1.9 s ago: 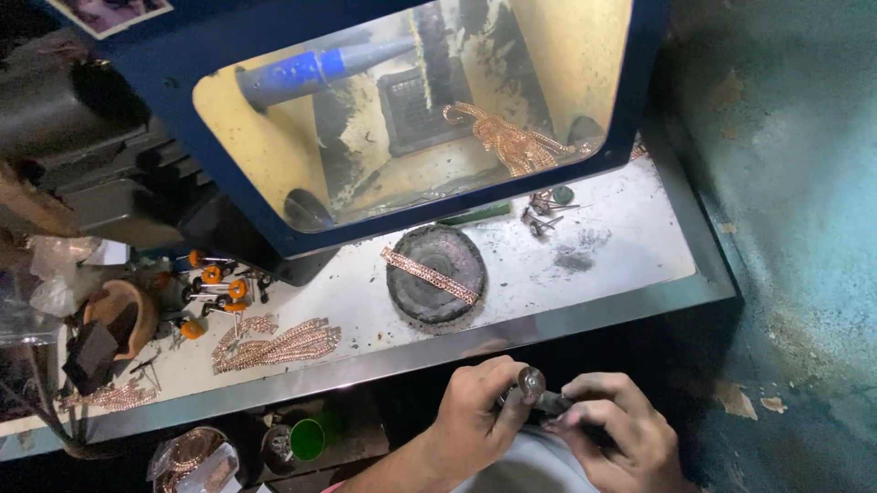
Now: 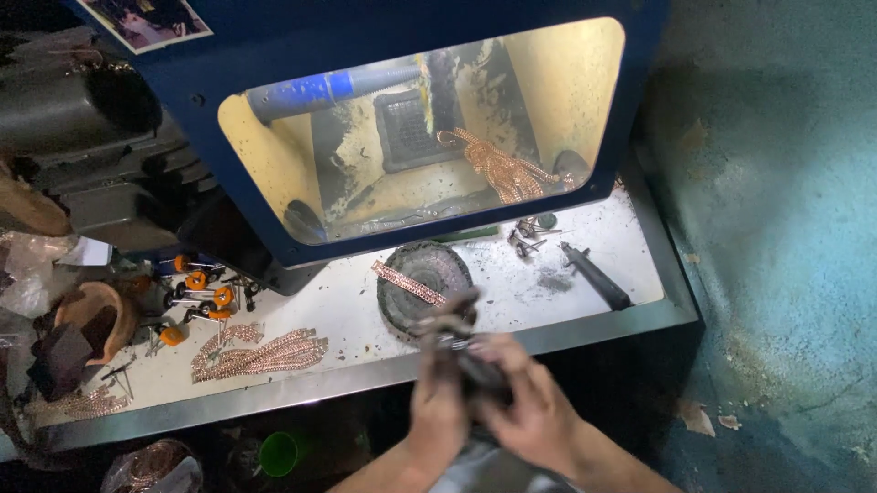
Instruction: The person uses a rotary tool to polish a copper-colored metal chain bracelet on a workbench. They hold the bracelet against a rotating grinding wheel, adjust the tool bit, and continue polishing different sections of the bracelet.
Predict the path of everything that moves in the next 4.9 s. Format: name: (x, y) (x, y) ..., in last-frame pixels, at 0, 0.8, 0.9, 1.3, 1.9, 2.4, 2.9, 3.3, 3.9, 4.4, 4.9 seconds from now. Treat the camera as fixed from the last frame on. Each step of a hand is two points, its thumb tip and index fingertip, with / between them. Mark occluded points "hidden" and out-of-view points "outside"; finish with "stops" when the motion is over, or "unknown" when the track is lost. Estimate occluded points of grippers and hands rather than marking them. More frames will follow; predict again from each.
gray rotary tool with brush wheel: (473, 364) (519, 267) (518, 269) (485, 311) (522, 310) (517, 330) (505, 341) stops
left hand: (460, 381)/(464, 362) (456, 256)/(461, 238) (455, 258)/(460, 236) (442, 327)/(439, 302) (462, 317)/(440, 304) (462, 316)/(440, 303) (458, 325)/(439, 300) (464, 321)/(440, 298) stops
right hand: (479, 400)/(481, 349) (515, 276)/(519, 248) (515, 276)/(519, 248) (469, 329)/(480, 270) (510, 324)/(529, 293) (510, 343)/(521, 312) (496, 352)/(506, 326) stops

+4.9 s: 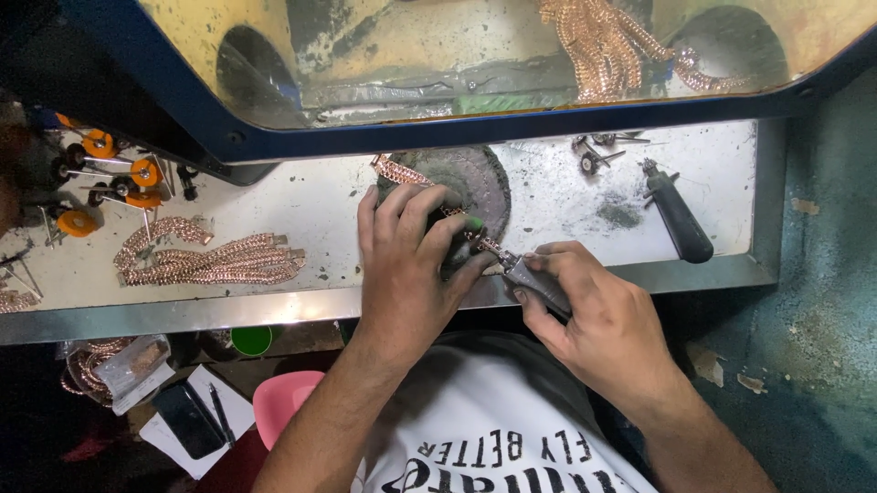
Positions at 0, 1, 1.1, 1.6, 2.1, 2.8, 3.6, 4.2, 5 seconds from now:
gray rotary tool with brush wheel: (537, 285) (605, 171) (618, 170) (540, 292) (538, 292) (534, 287) (590, 234) (550, 293) (535, 294)
left hand: (494, 254)/(466, 221) (499, 264)/(483, 241) (495, 257)/(474, 233) (482, 257)/(462, 226) (484, 255)/(463, 224) (490, 253)/(464, 225) (493, 256)/(472, 238) (479, 249)/(463, 229) (481, 257)/(462, 225)
right hand: (524, 298)/(537, 265) (587, 178)/(613, 151) (596, 186)/(622, 156) (526, 302)/(544, 274) (526, 300)/(542, 275) (525, 298)/(537, 270) (566, 246)/(589, 212) (535, 306)/(557, 276) (524, 305)/(540, 277)

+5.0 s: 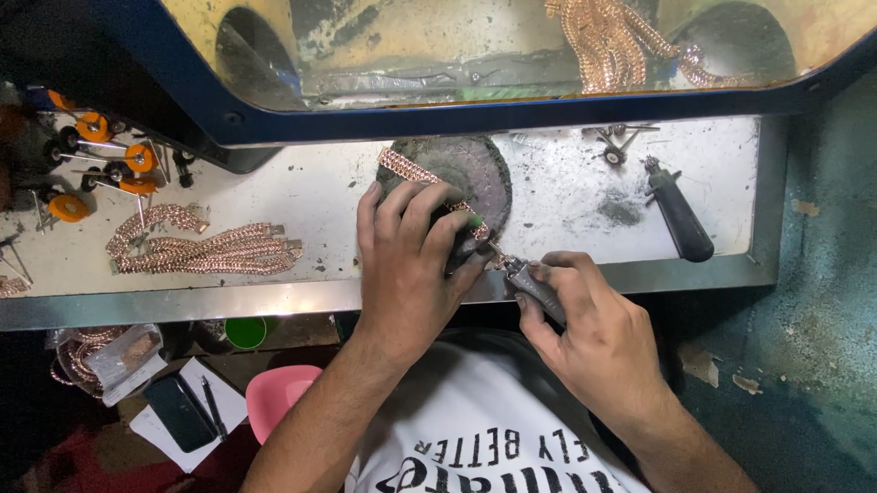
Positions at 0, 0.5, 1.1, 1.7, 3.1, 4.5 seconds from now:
gray rotary tool with brush wheel: (536, 289) (534, 285) (551, 278) (554, 273) (538, 284) (541, 287)
right hand: (524, 300)/(542, 271) (522, 296)/(539, 264) (535, 292)/(547, 259) (539, 280)/(563, 248) (527, 292)/(543, 268) (526, 296)/(546, 271)

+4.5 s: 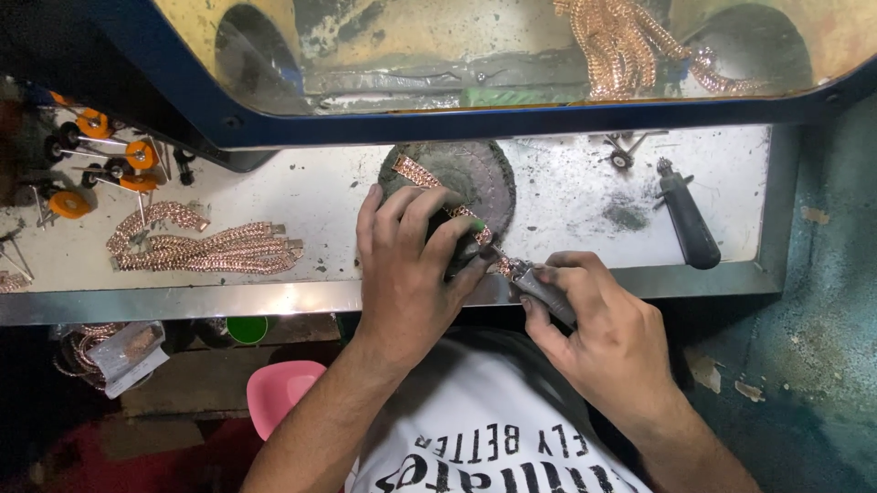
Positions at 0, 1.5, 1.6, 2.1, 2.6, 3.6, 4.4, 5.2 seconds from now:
gray rotary tool with brush wheel: (544, 292) (539, 287) (539, 287) (578, 261) (569, 267) (540, 295) (540, 289) (574, 266)
copper chain bracelet: (456, 210) (457, 212) (457, 211) (460, 215) (463, 216) (467, 217) (467, 218) (471, 226)
right hand: (528, 301)/(549, 276) (522, 295)/(539, 266) (522, 295)/(539, 267) (551, 271)/(570, 240) (552, 275)/(578, 239) (527, 305)/(547, 276) (526, 300)/(544, 268) (551, 269)/(579, 236)

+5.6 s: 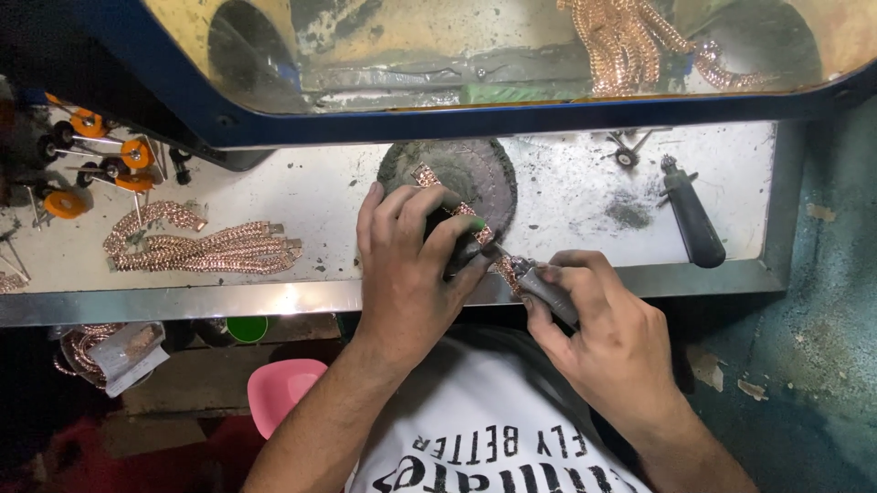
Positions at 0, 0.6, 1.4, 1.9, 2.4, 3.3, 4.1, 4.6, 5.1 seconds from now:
gray rotary tool with brush wheel: (547, 292) (545, 293) (542, 288) (618, 168) (552, 293) (545, 289) (593, 194) (561, 290) (545, 292)
left hand: (487, 254)/(468, 220) (487, 254)/(468, 220) (493, 254)/(469, 218) (504, 261)/(472, 227) (484, 254)/(469, 222) (488, 254)/(470, 220) (502, 257)/(476, 232) (490, 249)/(471, 223) (485, 253)/(470, 222)
right hand: (532, 301)/(552, 274) (531, 301)/(549, 276) (529, 297)/(546, 271) (589, 175)/(625, 143) (536, 301)/(553, 275) (526, 297)/(545, 270) (576, 202)/(606, 170) (542, 300)/(566, 269) (530, 299)/(548, 278)

